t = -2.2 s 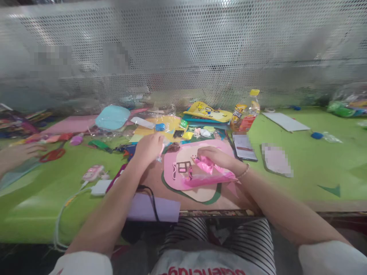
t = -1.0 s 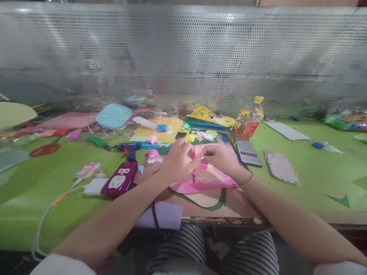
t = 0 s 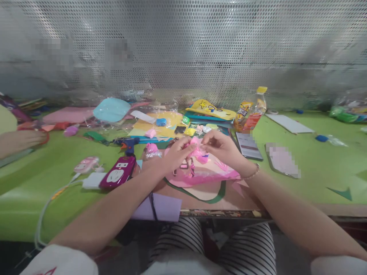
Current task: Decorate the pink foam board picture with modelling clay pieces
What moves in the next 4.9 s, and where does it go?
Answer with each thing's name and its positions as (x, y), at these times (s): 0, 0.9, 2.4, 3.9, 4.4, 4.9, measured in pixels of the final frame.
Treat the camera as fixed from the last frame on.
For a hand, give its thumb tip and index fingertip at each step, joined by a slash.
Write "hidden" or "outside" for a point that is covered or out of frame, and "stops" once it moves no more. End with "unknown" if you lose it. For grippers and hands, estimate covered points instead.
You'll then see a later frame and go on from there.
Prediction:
bright pink clay in plastic wrapper: (197, 148) (198, 153) (158, 144) stops
left hand: (198, 144)/(190, 150) (198, 145)/(191, 153) (182, 135)/(201, 139) (176, 135)/(201, 138) (180, 143)/(202, 135) (179, 138)/(195, 133)
right hand: (200, 147)/(203, 145) (199, 150)/(197, 148) (197, 157)/(184, 150) (183, 183)/(173, 154) (181, 183)/(170, 158) (182, 175)/(174, 151)

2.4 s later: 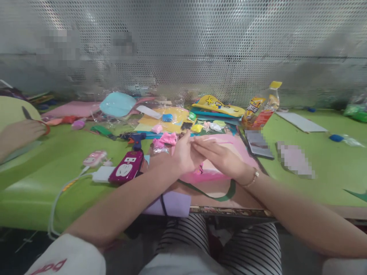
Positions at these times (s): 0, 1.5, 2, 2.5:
left hand: (191, 131)/(211, 135) (185, 130)/(210, 134) (189, 138)/(212, 131) (188, 133)/(205, 129)
right hand: (207, 153)/(193, 146) (194, 178)/(184, 149) (192, 179)/(180, 153) (193, 171)/(184, 146)

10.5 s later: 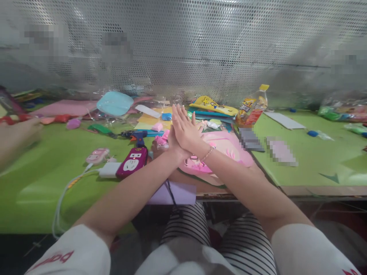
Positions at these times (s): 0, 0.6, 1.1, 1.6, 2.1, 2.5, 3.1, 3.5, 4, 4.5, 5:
thin pink clay strip: hidden hidden (184, 133) (186, 133) (203, 133) (189, 136) (188, 141) stops
left hand: (177, 123)/(187, 114) (175, 124)/(188, 115) (165, 122)/(187, 115) (174, 118)/(195, 117) (184, 123)/(193, 129) (187, 119)/(188, 128) (189, 130)/(185, 138) stops

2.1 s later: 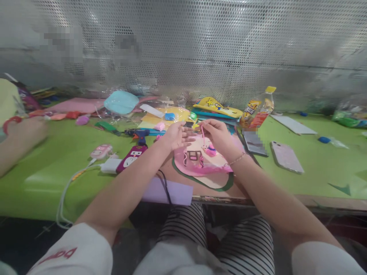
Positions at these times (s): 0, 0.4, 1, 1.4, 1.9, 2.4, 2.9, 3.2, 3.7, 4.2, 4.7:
thin pink clay strip: (203, 134) (189, 137) (188, 141) (187, 141) (187, 140) (187, 141) (187, 142) stops
left hand: (185, 123)/(194, 130) (188, 119)/(189, 129) (190, 130)/(186, 138) (191, 129)/(186, 138) (191, 128)/(186, 138) (191, 128)/(186, 138) (190, 128)/(186, 138) (183, 140)/(183, 144) (186, 151)/(183, 150) (185, 151)/(180, 151) (187, 152)/(182, 153)
right hand: (202, 123)/(201, 128) (191, 136)/(189, 139) (192, 140)/(186, 138) (192, 140)/(186, 138) (191, 140)/(185, 138) (192, 140)/(187, 139) (191, 140)/(185, 141) (191, 141)/(186, 141) (193, 142)/(188, 142) stops

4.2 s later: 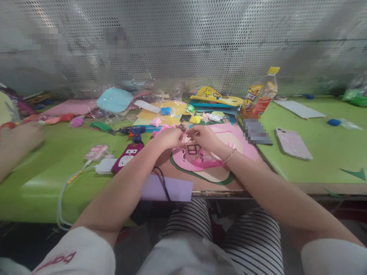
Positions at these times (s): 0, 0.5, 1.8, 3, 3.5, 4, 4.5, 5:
thin pink clay strip: (186, 136) (187, 137) (188, 140) (190, 139) (192, 140) stops
left hand: (183, 146)/(178, 146) (185, 146)/(180, 148) (180, 145)/(189, 145) (182, 144)/(191, 146) (185, 143)/(193, 145) (186, 145)/(193, 148) stops
right hand: (191, 136)/(185, 136) (193, 136)/(185, 137) (196, 139)/(190, 142) (199, 141)/(194, 141) stops

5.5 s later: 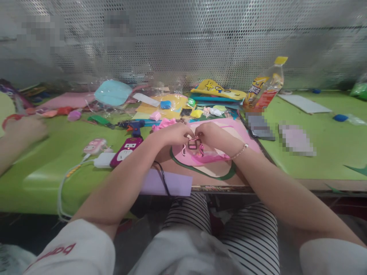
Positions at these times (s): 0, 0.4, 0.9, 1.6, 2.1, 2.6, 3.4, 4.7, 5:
right hand: (203, 136)/(198, 139) (204, 135)/(199, 138) (203, 139)/(196, 142) (202, 138)/(199, 139) (203, 137)/(201, 138) (208, 136)/(202, 139) (207, 147)/(206, 153) (206, 145)/(207, 151) (204, 144)/(201, 143)

